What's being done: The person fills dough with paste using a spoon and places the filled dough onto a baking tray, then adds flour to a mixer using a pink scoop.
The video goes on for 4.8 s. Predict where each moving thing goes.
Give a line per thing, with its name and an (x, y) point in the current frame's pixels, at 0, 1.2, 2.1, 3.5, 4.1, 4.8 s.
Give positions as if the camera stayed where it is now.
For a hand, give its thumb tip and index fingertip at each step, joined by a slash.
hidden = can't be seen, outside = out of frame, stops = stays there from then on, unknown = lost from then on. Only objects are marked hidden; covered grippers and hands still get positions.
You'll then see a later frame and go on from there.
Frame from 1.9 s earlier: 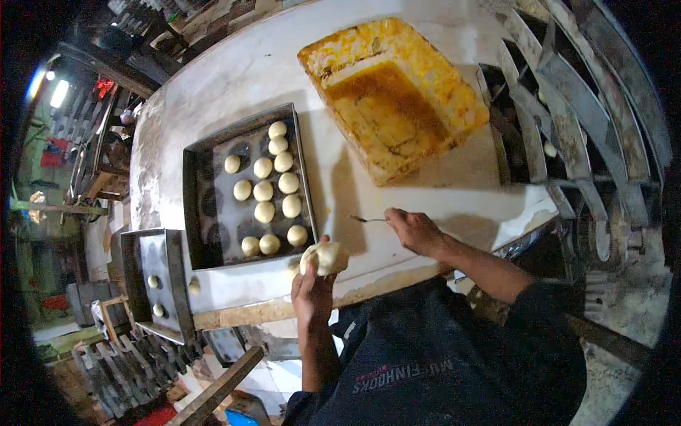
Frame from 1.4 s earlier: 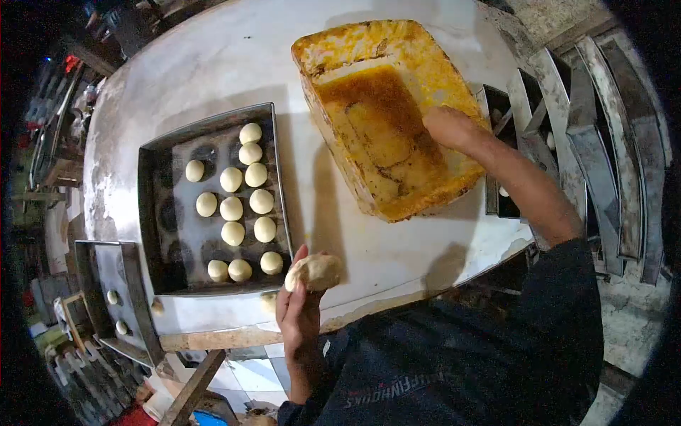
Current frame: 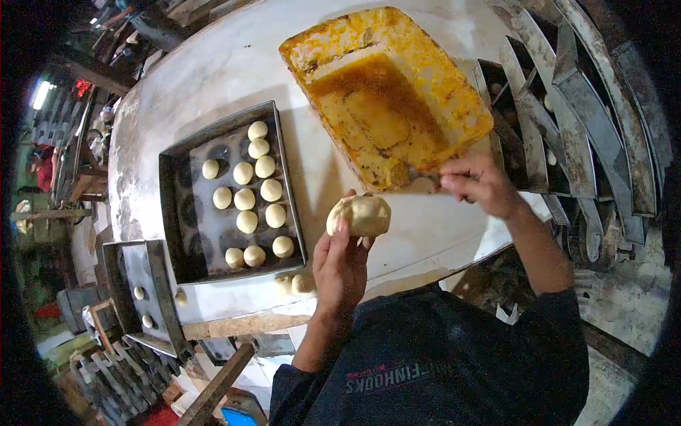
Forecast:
metal spoon: (424, 174) (377, 219) stops
pale dough ball: (360, 216) (257, 349) (195, 370) (153, 294) stops
pale dough ball: (234, 257) (234, 257) (234, 257) (234, 257) (253, 273) (281, 340)
left hand: (337, 221)/(351, 197) (258, 408)/(229, 378) (172, 412)/(167, 392) (153, 323)/(150, 318) (232, 297)/(195, 268) (278, 387)/(280, 371)
right hand: (445, 187)/(439, 193) (260, 403)/(253, 396) (175, 399)/(165, 393) (122, 317)/(113, 303) (235, 286)/(237, 278) (264, 367)/(263, 357)

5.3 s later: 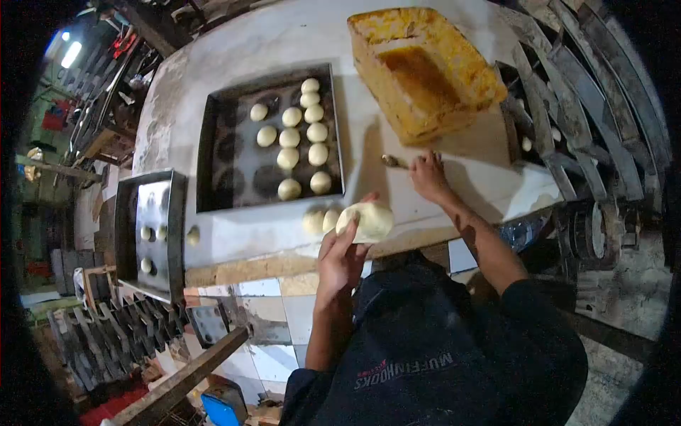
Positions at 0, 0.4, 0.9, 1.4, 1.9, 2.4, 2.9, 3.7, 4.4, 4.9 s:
metal spoon: (409, 166) (452, 65) (457, 82) (461, 101) (414, 167) (417, 179) stops
pale dough ball: (365, 223) (351, 192) (351, 189) (402, 149) (351, 182) (292, 267) (271, 328) (184, 279) (168, 273) (161, 270)
left hand: (347, 221)/(364, 206) (347, 171)/(352, 161) (348, 149)/(347, 144) (399, 101)/(406, 102) (347, 161)/(350, 149) (287, 321)/(255, 276) (268, 368)/(221, 347) (137, 263)/(141, 264) (156, 334)/(149, 332) (237, 214)/(234, 201)
right hand: (415, 168)/(417, 161) (475, 77)/(465, 69) (468, 102)/(472, 104) (474, 96)/(470, 98) (430, 176)/(423, 162) (293, 305)/(289, 291) (262, 380)/(242, 368) (149, 278)/(143, 271) (164, 289)/(151, 276) (180, 216)/(181, 206)

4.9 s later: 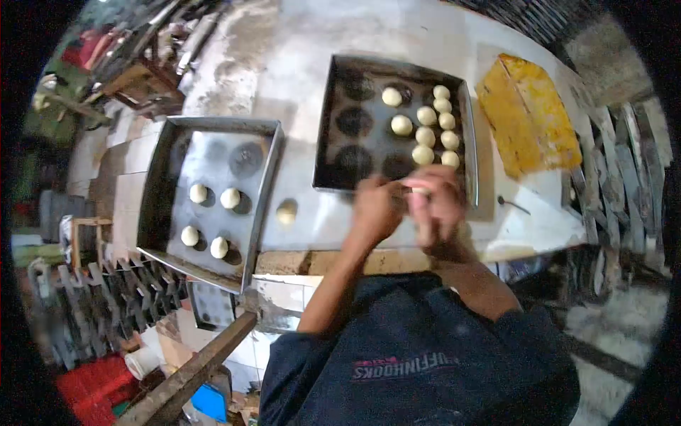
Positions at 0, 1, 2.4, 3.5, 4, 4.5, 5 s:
pale dough ball: (413, 192) (459, 280) (500, 189) (493, 195) (486, 250) (458, 338) (438, 277)
left hand: (401, 202)/(398, 188) (516, 320)/(503, 298) (533, 176)/(518, 164) (513, 188)/(507, 182) (523, 273)/(505, 255) (489, 363)/(475, 360) (473, 313)/(467, 287)
right hand: (415, 197)/(410, 183) (513, 311)/(505, 305) (527, 119)/(523, 117) (529, 212)/(526, 193) (519, 282)/(523, 261) (487, 369)/(493, 352) (479, 289)/(485, 270)

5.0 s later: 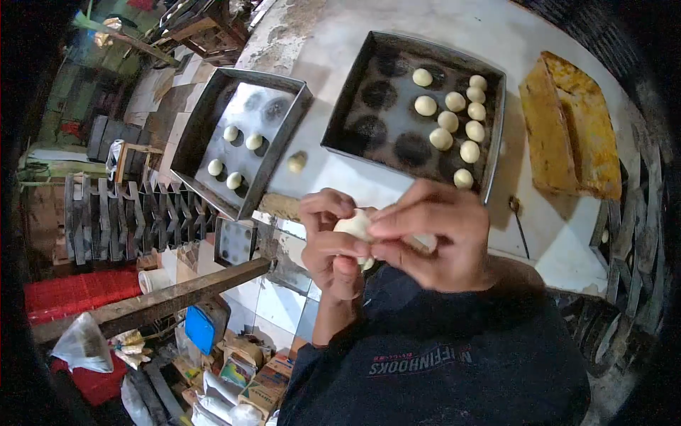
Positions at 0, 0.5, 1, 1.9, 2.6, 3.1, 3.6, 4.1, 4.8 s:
metal spoon: (519, 225) (519, 225) (519, 225) (519, 225) (519, 225) (519, 225) (577, 192) (581, 177) (585, 154)
pale dough ball: (356, 232) (240, 184) (231, 105) (250, 102) stops
pale dough ball: (426, 105) (426, 105) (426, 105) (432, 108) (444, 264) (482, 266) (516, 163) (525, 162) (567, 148)
left hand: (344, 268)/(364, 245) (263, 145)/(263, 155) (214, 157)/(210, 146) (441, 113)/(431, 110) (471, 280)/(462, 223) (476, 261)/(481, 255) (523, 156)/(512, 157) (528, 153)/(516, 147) (572, 136)/(564, 132)
right hand: (376, 253)/(373, 225) (272, 159)/(268, 149) (218, 107)/(219, 100) (478, 127)/(475, 126) (472, 247)/(466, 237) (509, 234)/(507, 228) (576, 212)/(577, 200) (553, 122)/(552, 125) (599, 164)/(591, 161)

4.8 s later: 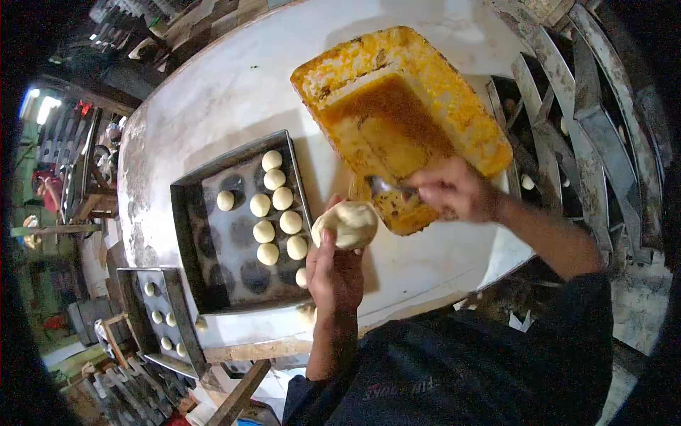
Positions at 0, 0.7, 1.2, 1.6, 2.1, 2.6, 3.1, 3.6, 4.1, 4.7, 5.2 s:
metal spoon: (396, 187) (391, 256) stops
pale dough ball: (346, 225) (312, 351) outside outside (165, 420) (163, 392) (138, 331) (151, 336) (143, 315) stops
pale dough ball: (268, 253) (268, 253) (268, 253) (268, 253) (268, 253) (268, 253) (268, 253) (268, 253) (268, 253) (267, 328) (259, 422)
left hand: (323, 231)/(333, 203) (294, 360)/(299, 328) outside outside outside/(168, 417) (156, 381)/(159, 385) (160, 374)/(155, 369) (173, 391)/(173, 393) (172, 337)/(168, 330) (279, 335)/(244, 313) outside/(247, 406)
right hand: (420, 194)/(406, 195) (338, 340)/(333, 329) outside outside (176, 420)/(166, 417) (155, 392)/(152, 389) (132, 340)/(133, 337) (153, 340)/(149, 338) (265, 402)/(266, 399) (294, 343)/(295, 331) outside/(246, 420)

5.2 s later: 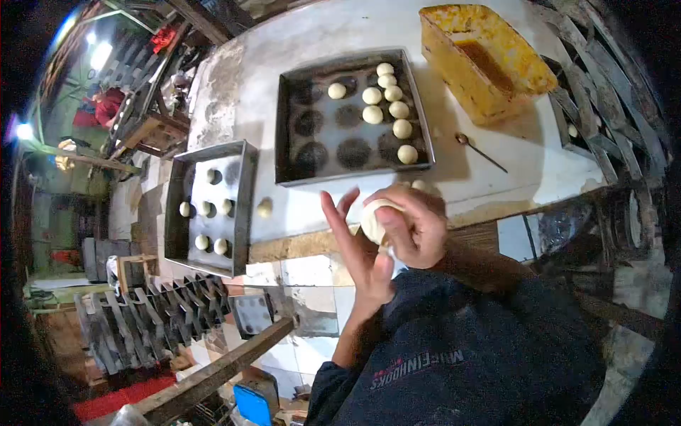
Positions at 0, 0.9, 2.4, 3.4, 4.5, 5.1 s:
metal spoon: (480, 152) (483, 140) (490, 135) (483, 151) stops
pale dough ball: (379, 220) (447, 137) (471, 126) (297, 333) (200, 225) (218, 179)
left hand: (383, 230)/(367, 195) (440, 133)/(442, 131) (459, 118)/(466, 121) (317, 342)/(285, 330) (208, 206)/(204, 218) (178, 223)/(174, 221)
right hand: (374, 217)/(369, 199) (499, 145)/(498, 138) (510, 150)/(499, 131) (307, 340)/(299, 320) (189, 216)/(185, 207) (224, 194)/(213, 173)

